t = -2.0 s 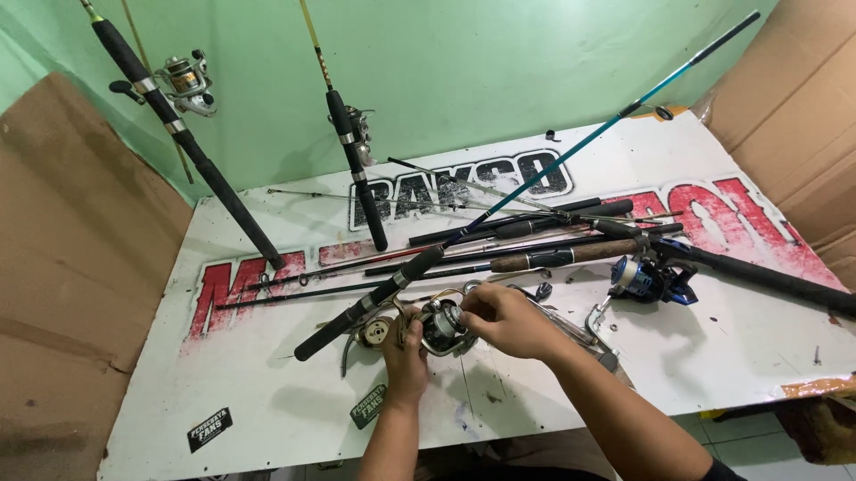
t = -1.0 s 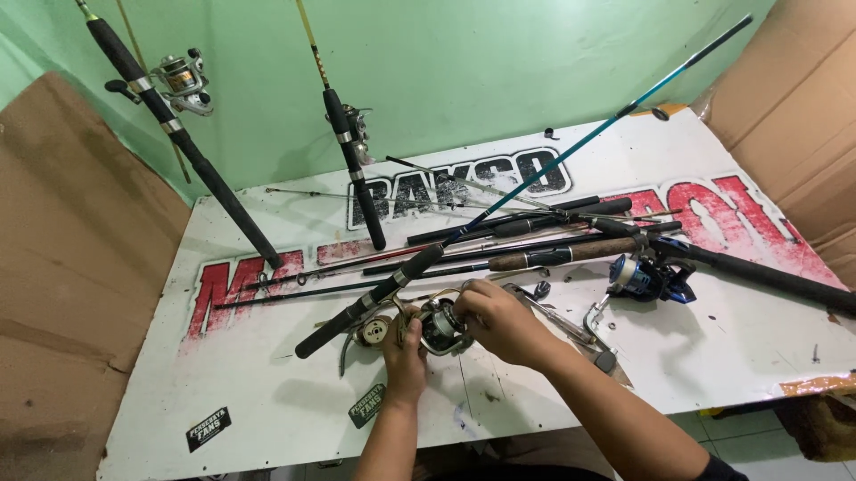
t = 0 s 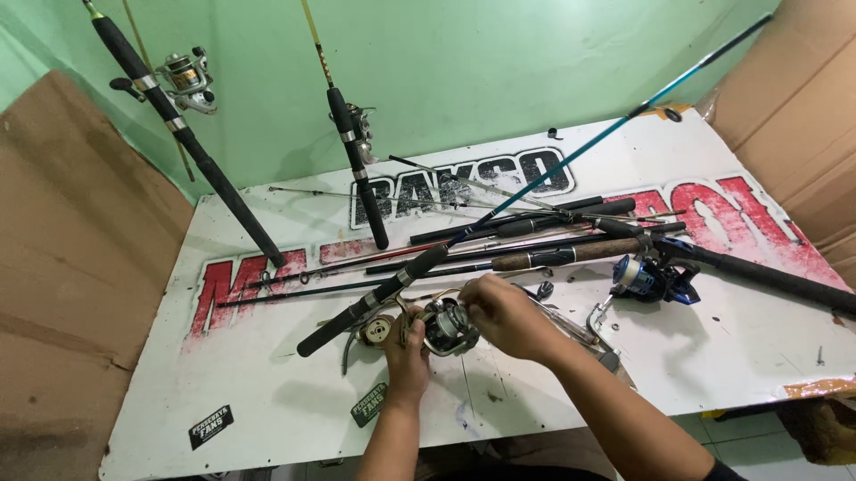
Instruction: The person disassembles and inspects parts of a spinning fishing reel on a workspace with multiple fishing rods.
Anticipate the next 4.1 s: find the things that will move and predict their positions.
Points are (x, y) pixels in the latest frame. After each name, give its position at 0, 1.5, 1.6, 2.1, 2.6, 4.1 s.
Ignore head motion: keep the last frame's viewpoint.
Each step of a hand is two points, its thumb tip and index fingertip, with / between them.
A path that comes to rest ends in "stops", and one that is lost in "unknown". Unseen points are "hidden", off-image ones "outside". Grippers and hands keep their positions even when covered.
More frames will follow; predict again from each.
right hand: (470, 312)/(466, 301) (467, 318)/(466, 316) (465, 319)/(467, 318) (467, 332)/(457, 310) (468, 319)/(466, 311) (466, 317)/(466, 319)

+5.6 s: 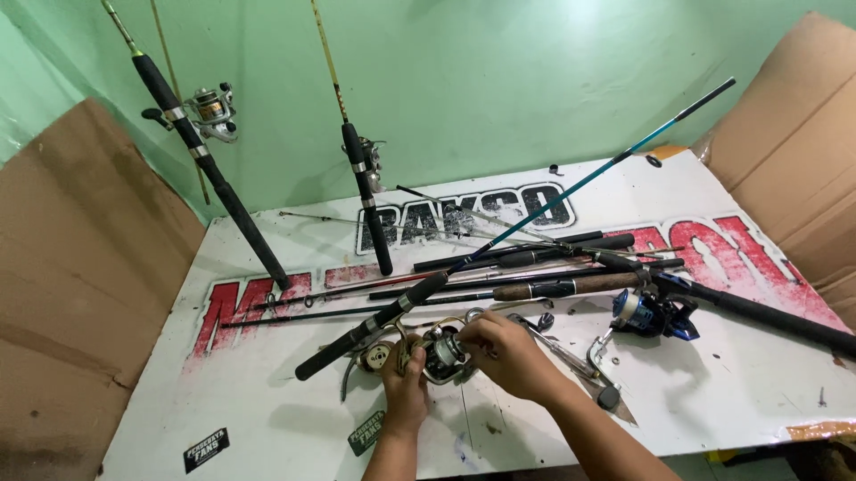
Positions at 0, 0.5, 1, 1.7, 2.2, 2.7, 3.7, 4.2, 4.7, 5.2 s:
silver spinning reel: (443, 354) (443, 358) (442, 355) (442, 354) (444, 357) (445, 349) (496, 318) (481, 296) (459, 288) (446, 273)
blue fishing rod with black grip: (428, 287) (432, 291) (430, 289) (432, 290) (432, 292) (417, 278) (437, 262) (405, 279) (377, 294) (370, 294)
left hand: (418, 350)/(421, 339) (421, 353)/(423, 342) (417, 350)/(419, 339) (418, 351)/(420, 340) (419, 353)/(421, 342) (414, 349)/(418, 333) (430, 343)/(422, 336) (409, 317)/(415, 309) (401, 326)/(407, 312) (396, 294)/(395, 297)
right hand: (469, 353)/(464, 338) (465, 350)/(465, 345) (468, 355)/(465, 345) (467, 350)/(469, 348) (466, 356)/(464, 344) (467, 361)/(480, 301) (477, 342)/(493, 289) (464, 318)/(497, 252) (422, 346)/(416, 327) (409, 352)/(399, 333)

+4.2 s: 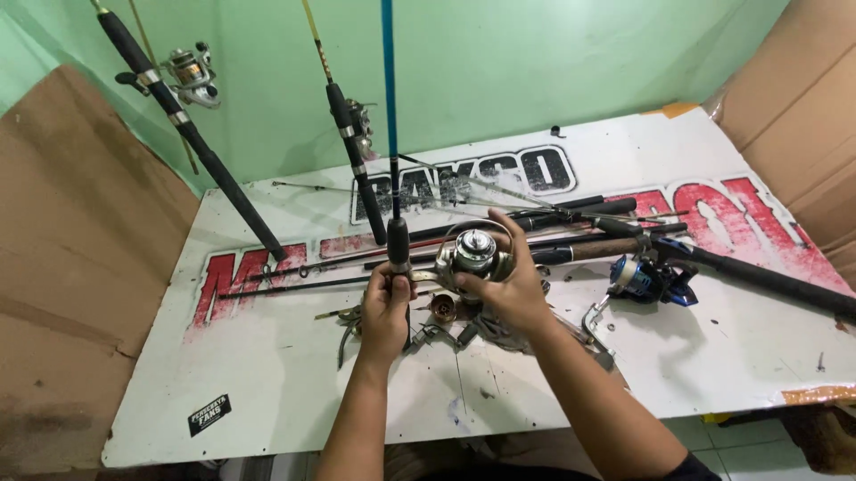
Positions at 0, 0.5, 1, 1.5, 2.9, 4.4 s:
silver spinning reel: (473, 257) (454, 250) (440, 235) (433, 224) (427, 221) (436, 229)
blue fishing rod with black grip: (397, 240) (371, 256) (362, 256) (359, 246) (358, 254) (363, 259)
left hand: (402, 279)/(409, 271) (395, 287)/(402, 274) (387, 254)/(388, 258) (386, 245)/(387, 257) (384, 251)/(382, 260) (393, 265)/(388, 266)
right hand: (456, 279)/(491, 212) (416, 308)/(411, 289) (403, 313)/(394, 295) (398, 309)/(395, 289) (403, 311)/(401, 296) (395, 315)/(409, 295)

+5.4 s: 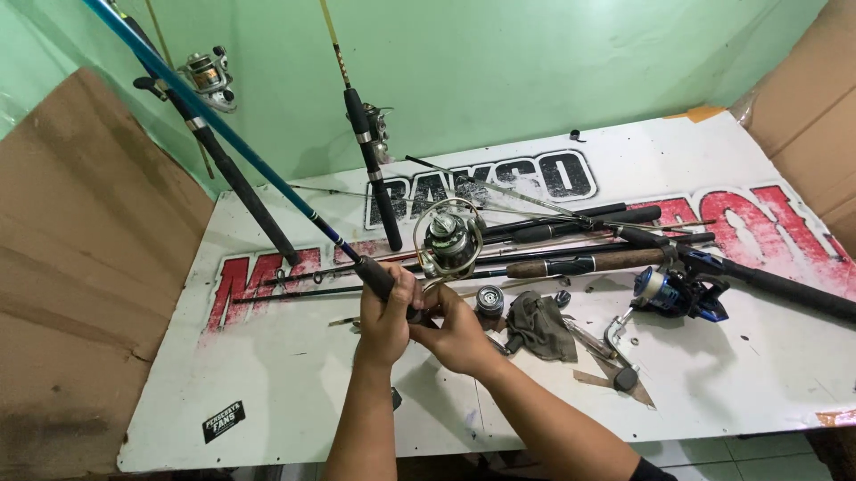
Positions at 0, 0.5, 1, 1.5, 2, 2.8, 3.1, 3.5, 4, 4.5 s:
silver spinning reel: (448, 242) (450, 242) (450, 245) (448, 252) (476, 267) (544, 266) (541, 267) (538, 266) (524, 272) (505, 277)
blue fishing rod with black grip: (373, 275) (374, 277) (373, 278) (364, 281) (385, 264) (351, 253) (356, 314) (367, 292) (380, 297) (385, 292)
left hand: (406, 282)/(401, 282) (407, 279)/(402, 279) (405, 282)/(399, 282) (394, 284)/(390, 283) (406, 288)/(417, 276) (346, 299)/(355, 281) (337, 347)/(329, 335) (344, 326)/(332, 314) (358, 322)/(344, 304) (466, 308)/(457, 273)
right hand: (408, 327)/(420, 307) (406, 329)/(420, 311) (408, 330)/(418, 308) (418, 343)/(422, 308) (457, 295)/(463, 263) (517, 279)/(524, 267) (513, 281)/(522, 272) (511, 280)/(525, 264) (497, 289)/(511, 270) (496, 302)/(504, 282)

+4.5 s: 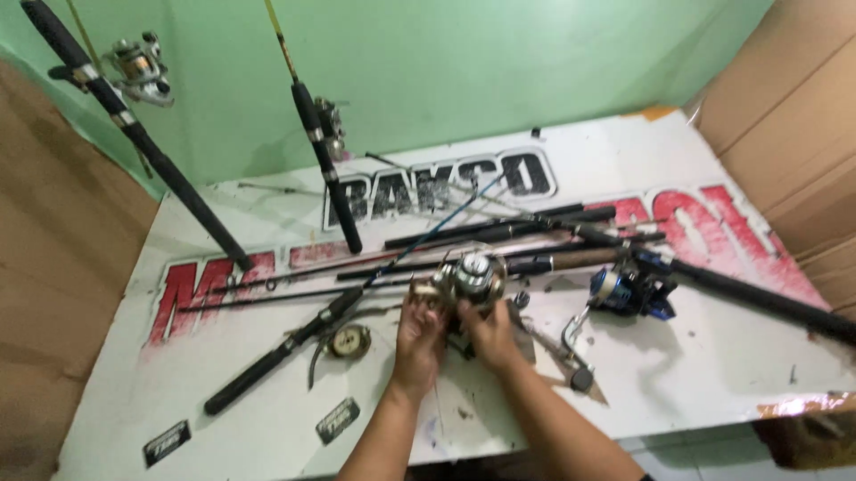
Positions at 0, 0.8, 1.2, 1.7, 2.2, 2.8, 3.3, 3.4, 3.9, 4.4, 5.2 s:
silver spinning reel: (469, 281) (436, 304) (441, 307) (439, 310) (428, 301) (429, 297) (435, 299) (433, 298) (440, 291) (437, 293) (449, 281)
left hand: (429, 314)/(421, 277) (415, 310)/(426, 290) (422, 313)/(427, 293) (430, 324)/(430, 296) (421, 320)/(421, 292) (416, 317)/(429, 293) (426, 316)/(428, 296) (426, 318)/(428, 294) (439, 320)/(436, 293) (430, 317)/(423, 290) (439, 314)/(434, 289)
right hand: (461, 306)/(469, 285) (436, 330)/(472, 279) (446, 321)/(463, 278) (447, 323)/(461, 281) (438, 328)/(469, 276) (438, 328)/(444, 296) (444, 323)/(453, 288) (442, 322)/(452, 284) (450, 315)/(456, 283) (455, 316)/(461, 287) (459, 316)/(462, 280)

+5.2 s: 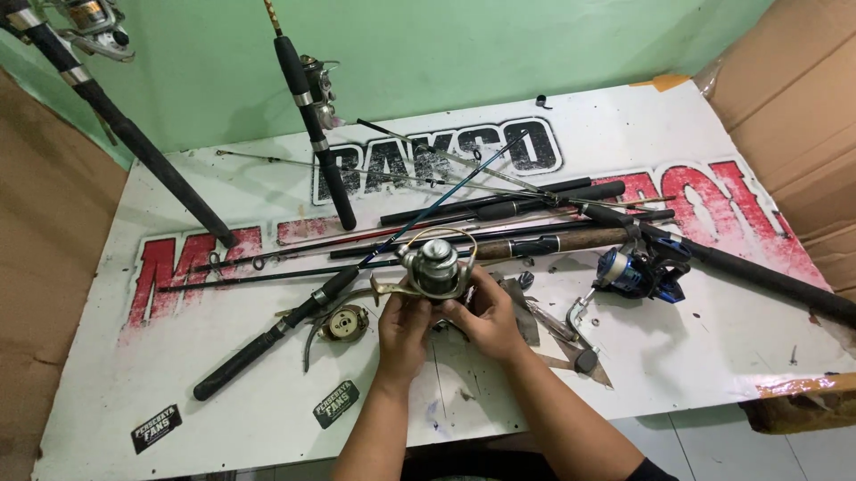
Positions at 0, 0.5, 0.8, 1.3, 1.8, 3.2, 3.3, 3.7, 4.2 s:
silver spinning reel: (436, 267) (417, 292) (419, 311) (419, 317) (415, 329) (419, 317) stops
left hand: (424, 302)/(420, 273) (386, 304)/(404, 271) (400, 317)/(400, 286) (401, 318)/(402, 293) (397, 320)/(403, 291) (401, 313)/(402, 289) stops
right hand: (445, 306)/(450, 266) (456, 286)/(460, 262) (424, 306)/(421, 290) (427, 323)/(421, 297) (435, 343)/(414, 329) (431, 327)/(422, 298) (435, 336)/(412, 312) (435, 331)/(416, 303) (437, 333)/(413, 309)

